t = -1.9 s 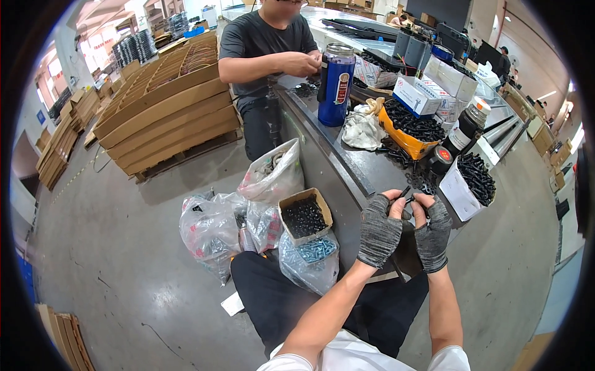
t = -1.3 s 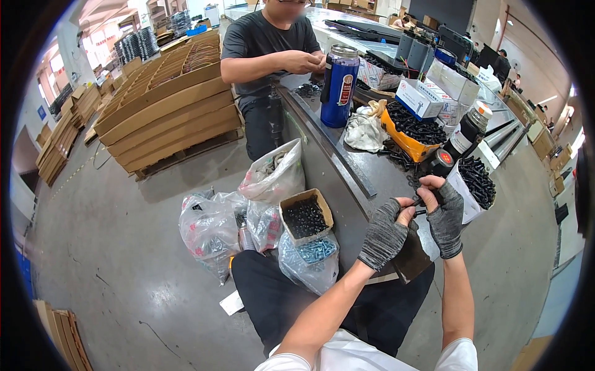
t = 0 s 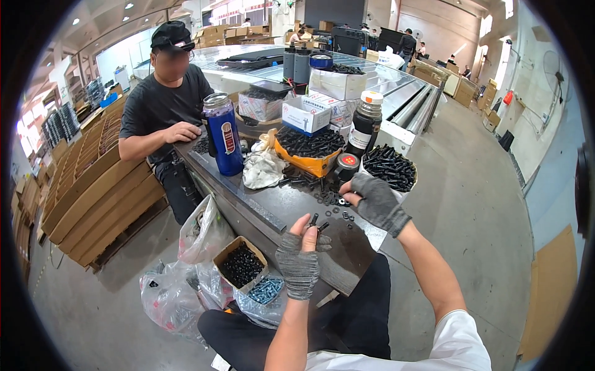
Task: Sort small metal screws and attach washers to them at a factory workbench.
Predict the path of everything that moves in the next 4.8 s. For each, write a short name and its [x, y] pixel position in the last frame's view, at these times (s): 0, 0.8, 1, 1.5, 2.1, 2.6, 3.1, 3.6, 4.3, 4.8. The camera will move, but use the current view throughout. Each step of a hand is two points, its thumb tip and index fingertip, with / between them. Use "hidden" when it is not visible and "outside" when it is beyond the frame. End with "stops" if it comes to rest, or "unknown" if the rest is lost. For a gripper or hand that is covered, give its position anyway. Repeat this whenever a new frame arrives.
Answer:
few black screws: [318, 223] [317, 223] [319, 223] [323, 223] [318, 223] [315, 223] [318, 223] [287, 282] hidden hidden
left hand: [313, 229]/[308, 218] [313, 229]/[310, 220] [314, 229]/[311, 219] [318, 227]/[316, 220] [314, 227]/[311, 221] [310, 227]/[306, 220] [315, 230]/[312, 221] [294, 285]/[289, 276] [233, 295]/[233, 290] [233, 294]/[234, 290]
right hand: [347, 198]/[343, 191] [329, 202]/[326, 197] [329, 202]/[327, 197] [331, 197]/[331, 191] [329, 221]/[324, 212] [328, 222]/[324, 222] [328, 222]/[321, 215] [290, 277]/[284, 271] [245, 245]/[243, 245] [248, 243]/[248, 242]

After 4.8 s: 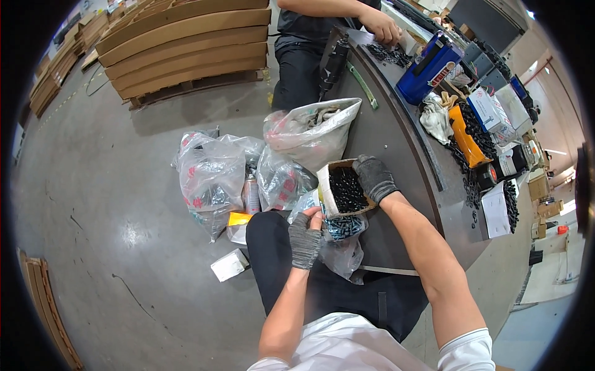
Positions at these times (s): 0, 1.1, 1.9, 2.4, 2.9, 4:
small cardboard box of black screws: [345, 188] [351, 201] [454, 220] stops
few black screws: hidden hidden hidden hidden [456, 144] [468, 213]
left hand: [319, 213]/[320, 208] [316, 205]/[318, 199] [440, 150]/[445, 139] [452, 131]/[447, 125] [450, 146]/[449, 139] [465, 219]/[464, 210]
right hand: [359, 169]/[356, 168] [347, 166]/[348, 165] [444, 153]/[444, 148] [467, 147]/[464, 141] [460, 153]/[462, 142] [476, 217]/[484, 199]

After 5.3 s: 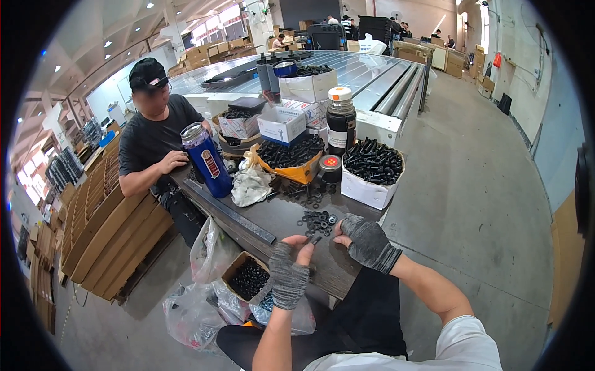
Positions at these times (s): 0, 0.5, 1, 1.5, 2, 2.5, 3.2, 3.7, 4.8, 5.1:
left hand: [307, 244]/[302, 239] [314, 240]/[307, 234] [313, 237]/[310, 232] [310, 238]/[307, 234] [309, 238]/[305, 234] [314, 238]/[310, 234] stops
right hand: [337, 238]/[342, 232] [322, 228]/[322, 227] [313, 222]/[311, 220] [305, 220]/[304, 215] [335, 228]/[333, 217] [334, 225]/[331, 216] [325, 229]/[319, 222] [323, 229]/[317, 223] [355, 227]/[356, 221] [370, 252]/[368, 243]

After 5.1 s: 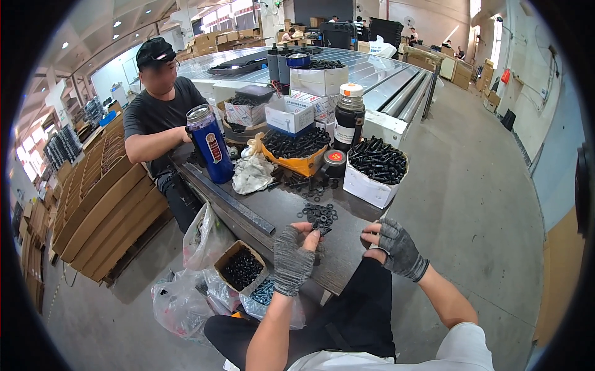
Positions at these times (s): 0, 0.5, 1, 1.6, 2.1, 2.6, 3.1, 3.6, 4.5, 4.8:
few black screws: [318, 229] [320, 228] [314, 228] [295, 236] [294, 309] [263, 297] hidden hidden hidden hidden
left hand: [317, 232]/[312, 227] [316, 233]/[312, 227] [310, 229]/[304, 224] [296, 241]/[293, 236] [299, 315]/[296, 304] [265, 309]/[263, 301] [269, 306]/[271, 299] [270, 307]/[273, 301] [273, 306]/[277, 302] [291, 305]/[293, 300]
right hand: [369, 249]/[368, 240] [342, 224]/[342, 220] [325, 236]/[327, 227] [314, 227]/[308, 220] [296, 310]/[286, 304] [265, 291]/[262, 287] [255, 252]/[251, 248] [259, 249]/[255, 244] [271, 279]/[269, 272] [311, 189]/[304, 178]

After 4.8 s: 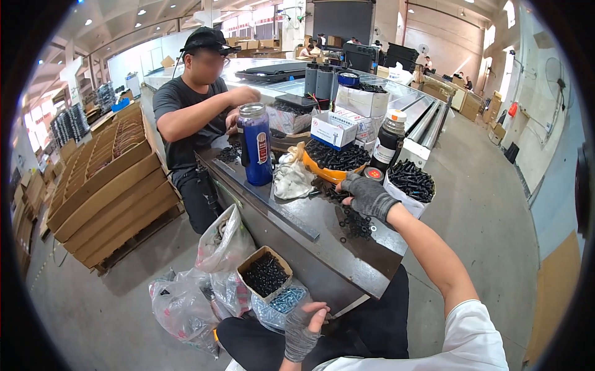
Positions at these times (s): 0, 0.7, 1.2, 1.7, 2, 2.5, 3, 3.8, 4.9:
few black screws: hidden [323, 193] [337, 248] [365, 279] [369, 278] [379, 274] [349, 263] [347, 261] [347, 255]
left hand: [322, 311]/[323, 306] [328, 315]/[328, 311] [324, 256]/[337, 250] [362, 291]/[362, 282] [367, 284]/[364, 279] [377, 280]/[375, 272] [346, 270]/[340, 264] [345, 269]/[338, 262] [346, 261]/[338, 258]
right hand: [346, 200]/[341, 189] [333, 198]/[326, 193] [354, 260]/[341, 251] [371, 301]/[360, 289] [384, 279]/[382, 272] [386, 275]/[383, 267] [376, 244]/[366, 239] [370, 252]/[370, 241] [369, 244]/[363, 242]

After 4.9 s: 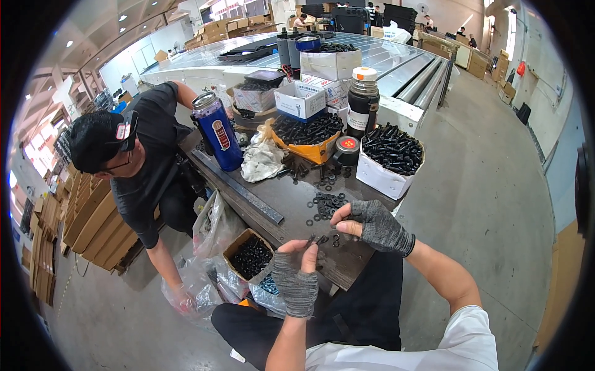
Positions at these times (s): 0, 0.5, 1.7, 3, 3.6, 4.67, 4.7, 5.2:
few black screws: [316, 240] [317, 232] [314, 232] [313, 228] [313, 231] [309, 234] [309, 234] [314, 235]
right hand: [340, 228]/[336, 224] [343, 244]/[337, 230] [333, 226]/[331, 221] [326, 235]/[330, 228] [329, 235]/[320, 227] [343, 238]/[339, 229] [342, 243]/[336, 233] [340, 250]/[340, 242]

